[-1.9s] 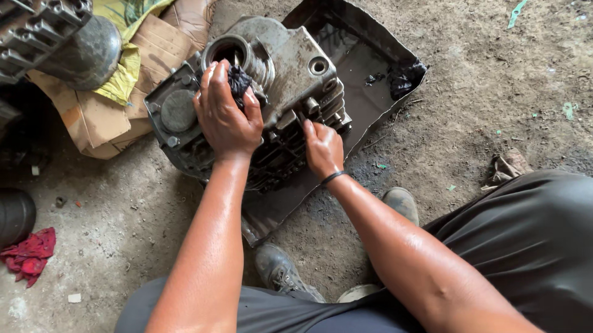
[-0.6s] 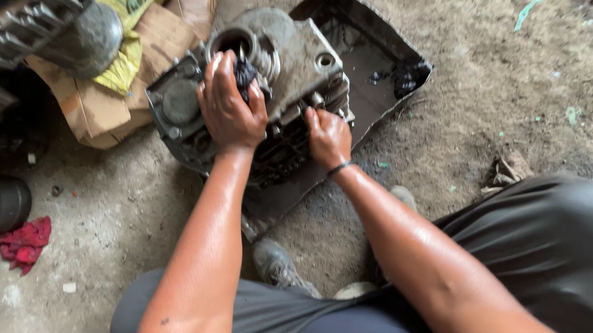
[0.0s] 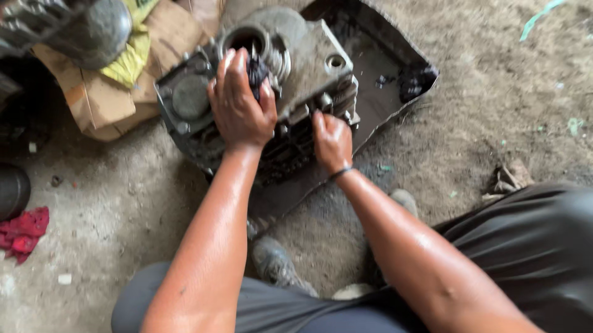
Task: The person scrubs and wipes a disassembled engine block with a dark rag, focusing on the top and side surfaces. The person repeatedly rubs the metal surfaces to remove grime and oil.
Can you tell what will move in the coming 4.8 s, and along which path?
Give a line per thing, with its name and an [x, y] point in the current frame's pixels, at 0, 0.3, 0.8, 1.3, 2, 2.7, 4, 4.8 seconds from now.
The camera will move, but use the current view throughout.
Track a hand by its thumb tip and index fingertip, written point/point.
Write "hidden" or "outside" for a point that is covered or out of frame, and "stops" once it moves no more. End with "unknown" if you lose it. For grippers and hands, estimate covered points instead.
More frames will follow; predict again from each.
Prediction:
thin metal scraper with dark handle: [312, 112] [311, 108] [313, 118] [314, 111] [313, 122] [316, 124] hidden hidden
right hand: [317, 116]/[321, 133] [317, 112]/[321, 129] [318, 117]/[321, 136] [320, 115]/[323, 133] [319, 114]/[322, 132] [323, 118]/[333, 137] stops

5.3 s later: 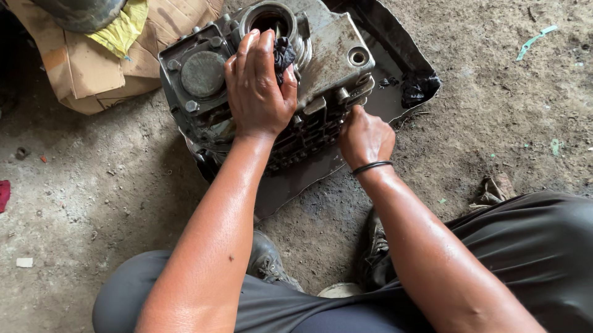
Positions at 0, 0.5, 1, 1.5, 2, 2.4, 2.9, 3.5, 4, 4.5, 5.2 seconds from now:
thin metal scraper with dark handle: [345, 118] [343, 119] [337, 118] [348, 114] [345, 116] [347, 116] [342, 129] [339, 125] [350, 142] [348, 137] [348, 116]
left hand: [286, 64]/[269, 30] [297, 71]/[277, 31] [297, 68]/[276, 30] [296, 70]/[273, 32] [297, 69]/[274, 30] stops
right hand: [350, 113]/[353, 126] [342, 116]/[343, 128] [344, 118]/[345, 124] [348, 116]/[353, 124] [351, 108]/[348, 127] [350, 107]/[347, 128] [345, 111]/[342, 132] [345, 108]/[339, 128] [340, 115]/[342, 130] [341, 114]/[344, 128] [347, 107]/[352, 121]

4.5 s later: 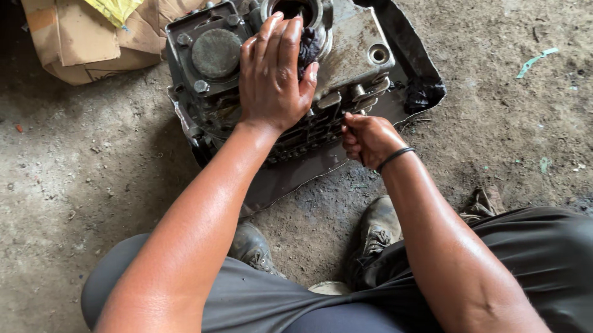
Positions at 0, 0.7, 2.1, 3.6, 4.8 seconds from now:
thin metal scraper with dark handle: [353, 137] [354, 116] [352, 113] [351, 119] [352, 101]
right hand: [348, 114]/[350, 128] [355, 107]/[357, 121] [349, 111]/[352, 122] [355, 109]/[355, 123] [354, 104]/[356, 116]

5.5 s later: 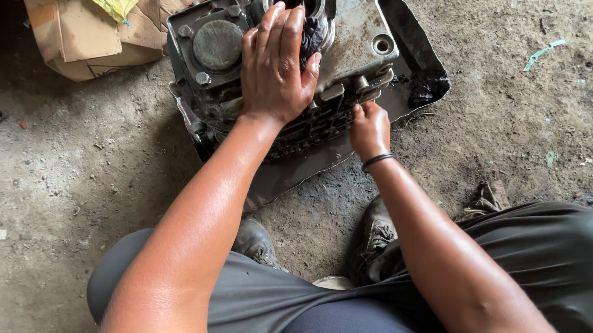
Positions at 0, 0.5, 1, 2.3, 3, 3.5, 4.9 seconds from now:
thin metal scraper with dark handle: [358, 103] [354, 100] [347, 109] [345, 114] [349, 107] stops
right hand: [358, 101]/[357, 115] [355, 101]/[356, 113] [347, 101]/[345, 114] [348, 104]/[345, 114] [355, 105]/[353, 112] stops

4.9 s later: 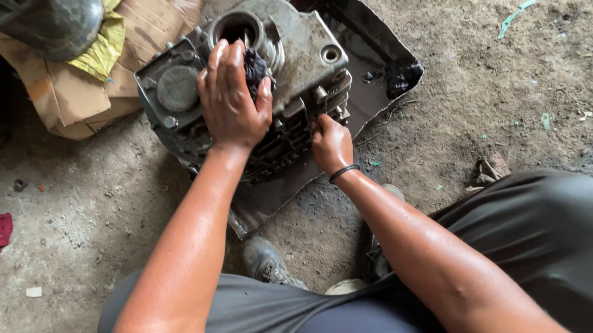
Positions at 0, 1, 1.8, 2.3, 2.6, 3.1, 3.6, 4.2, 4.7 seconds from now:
thin metal scraper with dark handle: [310, 120] [308, 114] [314, 106] [313, 108] [305, 108] [304, 107] hidden hidden [340, 93]
right hand: [315, 117]/[317, 120] [312, 115]/[316, 120] [316, 108]/[316, 109] [322, 110]/[324, 112] [315, 113]/[319, 118] [318, 110]/[321, 116] [313, 102]/[315, 107] [328, 93]/[330, 101] [346, 99]/[346, 102]

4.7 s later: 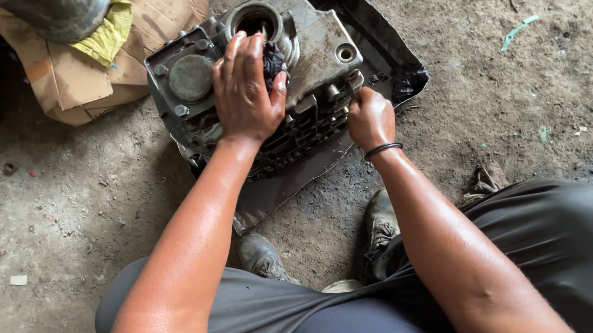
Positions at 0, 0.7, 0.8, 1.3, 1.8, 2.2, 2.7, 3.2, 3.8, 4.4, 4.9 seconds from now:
thin metal scraper with dark handle: [353, 92] [344, 98] [351, 96] [347, 106] [366, 92] [366, 88] [348, 101] [362, 91] [358, 91] [356, 91] [364, 79]
right hand: [359, 97]/[358, 101] [364, 99]/[356, 98] [356, 104]/[350, 102] [359, 103]/[352, 105] [369, 100]/[375, 95] [369, 97]/[370, 97] [358, 98]/[356, 101] stops

